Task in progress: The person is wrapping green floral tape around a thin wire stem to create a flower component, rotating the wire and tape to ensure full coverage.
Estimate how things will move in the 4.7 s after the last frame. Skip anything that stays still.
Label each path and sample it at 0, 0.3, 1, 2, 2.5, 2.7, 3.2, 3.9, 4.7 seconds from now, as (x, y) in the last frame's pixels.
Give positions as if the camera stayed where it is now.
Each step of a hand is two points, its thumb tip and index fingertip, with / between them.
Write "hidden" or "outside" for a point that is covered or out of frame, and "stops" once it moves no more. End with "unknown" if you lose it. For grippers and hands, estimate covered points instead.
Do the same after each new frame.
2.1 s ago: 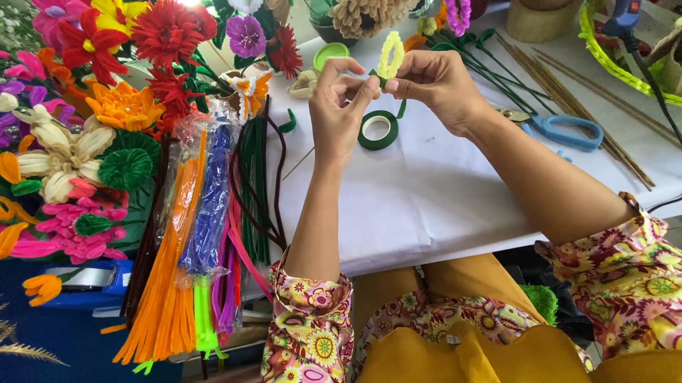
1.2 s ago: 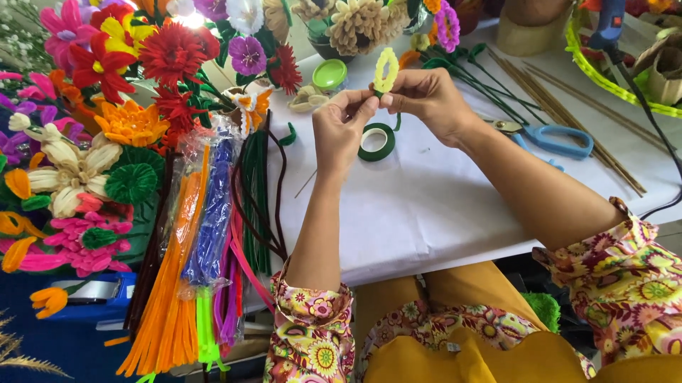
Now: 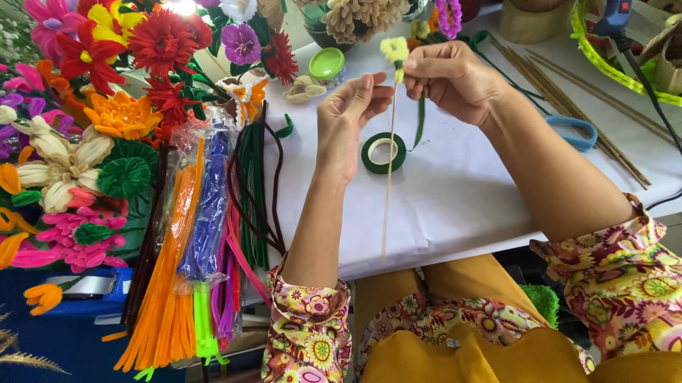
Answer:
thin stem with yellow pipe-cleaner flower: (395, 98) (380, 107) (376, 80) (372, 76) (377, 77) (374, 78) (371, 80) (372, 81) (381, 85)
left hand: (370, 79)/(384, 80) (391, 94)/(377, 90) (372, 89)/(376, 88) (370, 88)/(372, 83) (372, 85)/(376, 83) (370, 86)/(374, 85) (366, 86)/(368, 85) (374, 82)/(375, 77) (376, 87)/(378, 88)
right hand: (404, 70)/(408, 77) (390, 98)/(392, 98) (377, 89)/(379, 88) (378, 80)/(374, 87) (380, 79)/(401, 90) (379, 81)/(380, 86) (374, 81)/(376, 84) (380, 80)/(383, 86) (398, 54)/(399, 51)

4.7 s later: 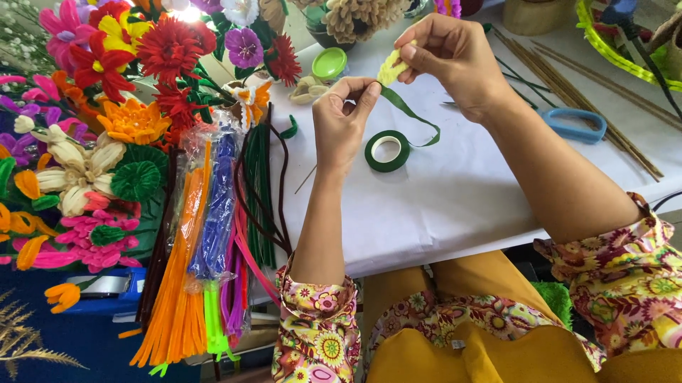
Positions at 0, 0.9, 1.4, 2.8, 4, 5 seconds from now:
thin stem with yellow pipe-cleaner flower: (382, 83) (378, 83) (377, 83) (380, 69) (383, 71) (402, 90)
left hand: (377, 84)/(380, 86) (371, 84)/(374, 87) (371, 87)/(374, 87) (374, 81)/(372, 71) (381, 85)/(381, 73) (399, 69)/(407, 70)
right hand: (398, 51)/(399, 48) (385, 75)/(381, 62) (403, 60)/(393, 37) (386, 72)/(389, 74) (389, 70)/(392, 72) (399, 60)/(403, 61)

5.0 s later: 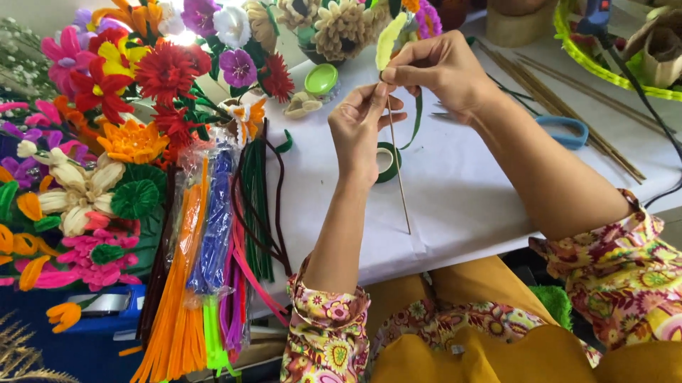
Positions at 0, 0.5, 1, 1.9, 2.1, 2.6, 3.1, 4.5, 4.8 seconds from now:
thin stem with yellow pipe-cleaner flower: (388, 104) (379, 104) (389, 115) (397, 61) (402, 92) (396, 112) (396, 105) (350, 81) (354, 80)
left hand: (383, 85)/(391, 85) (379, 91)/(389, 98) (392, 89)/(396, 93) (396, 92)/(415, 95) (370, 82)/(372, 69) (344, 86)/(341, 62) (376, 98)/(369, 88) (354, 85)/(355, 84) (357, 89)/(355, 81)
right hand: (383, 77)/(387, 78) (387, 82)/(384, 84) (383, 82)/(388, 83) (398, 49)/(404, 56) (385, 64)/(394, 66) (377, 102)/(382, 99) (379, 93)/(382, 88) (365, 95)/(357, 79) (368, 95)/(361, 85)

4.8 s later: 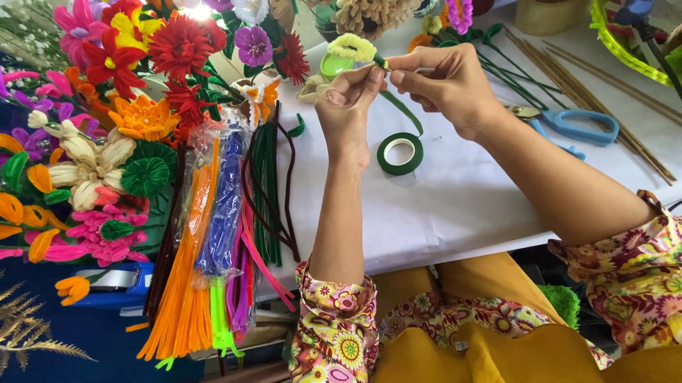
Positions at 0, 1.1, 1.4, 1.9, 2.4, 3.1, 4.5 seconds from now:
thin stem with yellow pipe-cleaner flower: (377, 62) (418, 93) (421, 100) (417, 107) (417, 115) (423, 118) (415, 117)
left hand: (380, 72)/(377, 63) (404, 83)/(405, 75) (410, 90)/(405, 96) (408, 93)/(408, 93) (406, 100)/(406, 106) (425, 97)/(416, 101) (410, 94)/(409, 97)
right hand: (392, 77)/(384, 67) (402, 66)/(400, 88) (404, 79)/(408, 90) (400, 82)/(412, 85) (396, 90)/(406, 90) (410, 88)/(415, 88) (403, 85)/(411, 84)

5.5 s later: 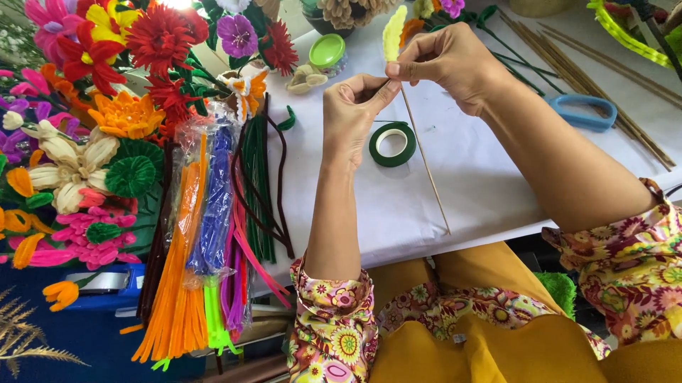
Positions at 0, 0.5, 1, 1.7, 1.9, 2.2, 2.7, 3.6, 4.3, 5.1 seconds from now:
thin stem with yellow pipe-cleaner flower: (407, 104) (407, 104) (403, 103) (407, 107) (407, 110) (406, 112) (405, 110) (407, 112) (366, 72) (354, 55)
left hand: (399, 82)/(397, 87) (402, 86)/(397, 86) (399, 79)/(401, 80) (402, 86)/(402, 89) (403, 86)/(402, 92) (402, 86)/(401, 96) (403, 84)/(400, 87) (406, 84)/(405, 88) (346, 57)/(347, 50) (340, 57)/(346, 53)
right hand: (384, 73)/(399, 76) (384, 71)/(403, 71) (390, 60)/(399, 71) (389, 66)/(391, 77) (384, 69)/(395, 79) (383, 73)/(397, 78) (403, 19)/(404, 45) (387, 72)/(375, 40) (370, 85)/(360, 101) (367, 67)/(369, 83)

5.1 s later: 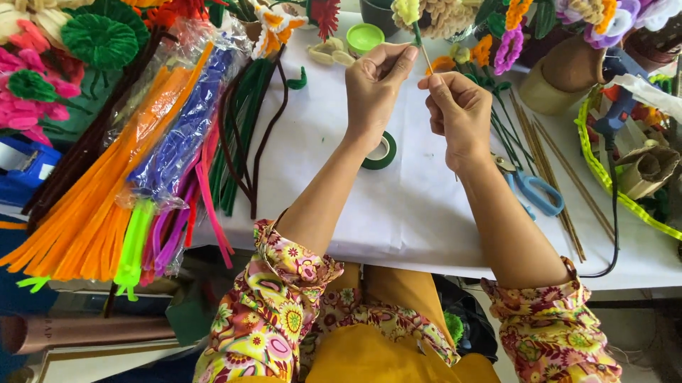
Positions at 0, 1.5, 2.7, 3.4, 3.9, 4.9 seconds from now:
thin stem with yellow pipe-cleaner flower: (425, 57) (421, 70) (446, 101) (440, 100) (449, 109) (444, 117)
roll of green floral tape: (378, 150) (378, 150) (378, 150) (378, 150) (378, 150) (399, 156)
left hand: (413, 52)/(418, 52) (418, 56)/(418, 61) (450, 83)/(451, 87) (446, 75)/(453, 75) (455, 84)/(455, 78) (456, 84)/(446, 94)
right hand: (432, 74)/(422, 90) (420, 77)/(409, 89) (470, 28)/(449, 26) (465, 43)/(437, 53) (458, 52)/(443, 62) (448, 51)/(458, 53)

